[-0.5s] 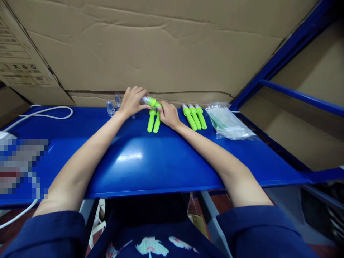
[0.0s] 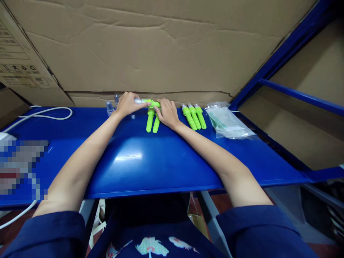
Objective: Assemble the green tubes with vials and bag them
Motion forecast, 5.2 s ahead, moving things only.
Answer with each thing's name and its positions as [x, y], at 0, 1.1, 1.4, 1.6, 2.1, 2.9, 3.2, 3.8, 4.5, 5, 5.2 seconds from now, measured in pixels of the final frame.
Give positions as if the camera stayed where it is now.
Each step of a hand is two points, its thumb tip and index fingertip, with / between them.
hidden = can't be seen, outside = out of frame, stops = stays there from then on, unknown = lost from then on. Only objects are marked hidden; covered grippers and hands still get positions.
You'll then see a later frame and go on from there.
green tube: [154, 104] [155, 108] [154, 110] [156, 112] [155, 109] [153, 108] [154, 106] [155, 108] [159, 100] [163, 99] [162, 99]
clear plastic vial cap: [139, 101] [140, 104] [140, 107] [142, 108] [141, 105] [139, 105] [138, 104] [140, 105] [146, 91] [153, 91] [153, 93]
left hand: [149, 103]/[138, 105] [150, 108]/[140, 106] [149, 112]/[139, 109] [151, 113]/[140, 111] [149, 108]/[138, 107] [146, 103]/[136, 108] [146, 103]/[136, 106] [148, 105]/[139, 107] [142, 91]/[141, 96] [156, 118]/[161, 112] [157, 119]/[163, 115]
right hand: [155, 107]/[155, 102] [155, 112]/[156, 111] [156, 116]/[156, 117] [158, 121]/[162, 120] [155, 114]/[159, 114] [155, 111]/[157, 109] [153, 110]/[155, 103] [153, 111]/[154, 106] [159, 103]/[158, 95] [164, 102]/[164, 93] [164, 102]/[162, 95]

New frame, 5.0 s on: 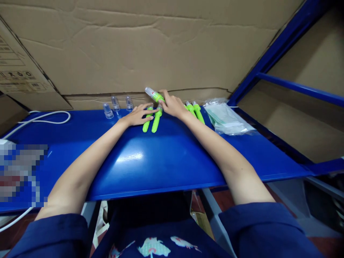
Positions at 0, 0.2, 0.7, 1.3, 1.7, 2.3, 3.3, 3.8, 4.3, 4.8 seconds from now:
green tube: [160, 98] [159, 99] [162, 104] [163, 118] [157, 120] stops
green tube: [147, 120] [147, 120] [147, 121] [147, 122] [142, 121] [140, 119] stops
green tube: [156, 120] [158, 120] [154, 120] [152, 121] [149, 120] stops
green tube: [186, 108] [186, 108] [186, 108] [186, 108] [186, 108] hidden [175, 120] [165, 123] [169, 122] [156, 108]
clear plastic vial cap: [149, 91] [149, 92] [155, 97] [156, 107] [152, 106] stops
left hand: [153, 118]/[159, 111] [155, 119]/[161, 114] [157, 120]/[158, 116] [156, 119]/[154, 115] [150, 118]/[150, 112] [132, 105]/[132, 94] [132, 106]/[131, 96] [132, 107]/[132, 102] [132, 108]/[131, 101] [135, 96]/[132, 93]
right hand: [161, 101]/[160, 92] [160, 101]/[159, 94] [163, 101]/[161, 98] [160, 111]/[160, 107] [154, 114]/[155, 109] [172, 104]/[175, 99] [167, 105]/[171, 105] [158, 109]/[165, 114] [161, 112]/[164, 112] [154, 111]/[151, 104]

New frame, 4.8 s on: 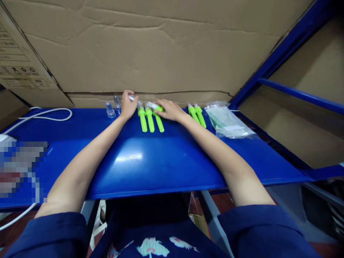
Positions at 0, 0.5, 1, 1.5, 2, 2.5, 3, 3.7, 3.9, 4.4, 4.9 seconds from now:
green tube: [160, 109] [157, 108] [155, 109] [153, 106] [151, 101] [149, 101] [151, 101] [148, 100] [151, 100] [147, 99] [147, 99]
clear plastic vial cap: [132, 97] [147, 103] [143, 102] [137, 100] [135, 97] [129, 98] [132, 96] [129, 97] [131, 96] [125, 98] [128, 97]
left hand: [138, 96]/[134, 93] [156, 106]/[150, 99] [152, 108]/[146, 97] [146, 103]/[139, 96] [146, 97]/[136, 94] [139, 93]/[130, 94] [147, 99]/[134, 92] [141, 93]/[130, 93] [146, 97]/[133, 92] [135, 89]/[126, 95] [139, 91]/[129, 94]
right hand: [156, 111]/[153, 105] [148, 115]/[151, 98] [147, 115]/[149, 99] [153, 112]/[150, 100] [155, 103]/[156, 103] [152, 105]/[153, 100] [157, 94]/[160, 107] [156, 95]/[159, 104] [161, 90]/[162, 105] [154, 99]/[156, 100] [157, 90]/[163, 107]

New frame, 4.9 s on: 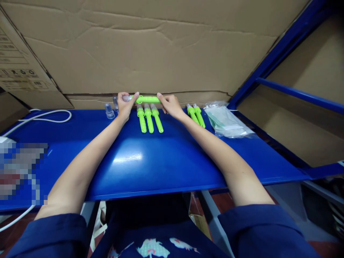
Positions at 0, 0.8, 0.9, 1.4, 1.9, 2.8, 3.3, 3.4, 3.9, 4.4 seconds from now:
green tube: [146, 100] [147, 102] [148, 102] [146, 104] [146, 102] [143, 106] [158, 119] [161, 121] [167, 116] [167, 121]
clear plastic vial cap: [127, 98] [127, 100] [128, 100] [127, 100] [127, 99] [126, 102] [142, 105] [148, 108] [155, 102] [160, 107]
left hand: [138, 92]/[128, 95] [138, 91]/[129, 98] [138, 91]/[129, 97] [138, 91]/[128, 96] [137, 90]/[127, 97] [136, 95]/[128, 99] [147, 100]/[145, 100] [149, 100]/[147, 102] [145, 102]/[146, 101] [145, 105]/[147, 104]
right hand: [156, 91]/[163, 108] [152, 101]/[156, 104] [151, 100]/[157, 106] [151, 99]/[157, 109] [151, 96]/[155, 103] [149, 104]/[155, 111] [148, 111]/[150, 109] [147, 112]/[150, 107] [157, 107]/[161, 109] [158, 110]/[164, 116]

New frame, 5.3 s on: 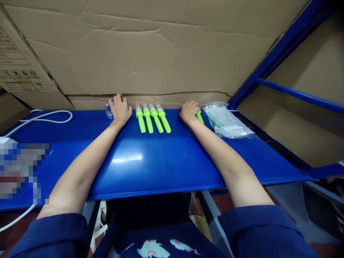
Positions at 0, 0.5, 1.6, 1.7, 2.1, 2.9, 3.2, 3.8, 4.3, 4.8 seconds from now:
green tube: [192, 113] [190, 115] [182, 120] [182, 120] [180, 121] [175, 118] [155, 124] [151, 127] [150, 130] [149, 132]
clear plastic vial cap: [109, 110] [109, 112] [113, 111] [115, 112] [120, 118] [121, 114] [128, 120] [136, 126] [141, 128] [131, 125]
left hand: [129, 107]/[127, 100] [128, 109]/[126, 102] [129, 118]/[132, 113] [127, 120]/[132, 114] [121, 120]/[123, 110] [129, 118]/[121, 112] [137, 119]/[132, 118] [145, 127]/[142, 123] [150, 137]/[145, 123] [140, 124]/[135, 125]
right hand: [186, 108]/[189, 105] [182, 108]/[186, 107] [176, 115]/[178, 113] [178, 118]/[179, 113] [177, 123]/[178, 118] [171, 122]/[171, 112] [157, 127]/[153, 119] [153, 128]/[152, 124] [152, 130]/[151, 117] [156, 128]/[155, 116]

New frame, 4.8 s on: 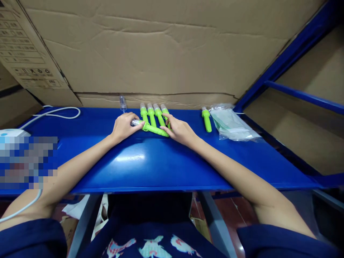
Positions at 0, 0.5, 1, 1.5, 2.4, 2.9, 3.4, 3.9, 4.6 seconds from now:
green tube: [154, 129] [154, 125] [156, 123] [156, 120] [156, 125] [156, 125] [156, 124] [157, 125] [157, 126]
left hand: [144, 122]/[139, 123] [141, 118]/[138, 122] [148, 126]/[141, 121] [146, 122]/[138, 120] [146, 131]/[134, 128] [147, 130]/[135, 127] [147, 129]/[135, 126] [150, 131]/[138, 125] [149, 131]/[139, 124]
right hand: [160, 127]/[160, 116] [165, 128]/[163, 123] [170, 123]/[168, 123] [169, 123]/[168, 116] [169, 127]/[168, 125] [168, 126]/[167, 124] [171, 125]/[168, 121] [171, 127]/[170, 125] [169, 126]/[171, 131]

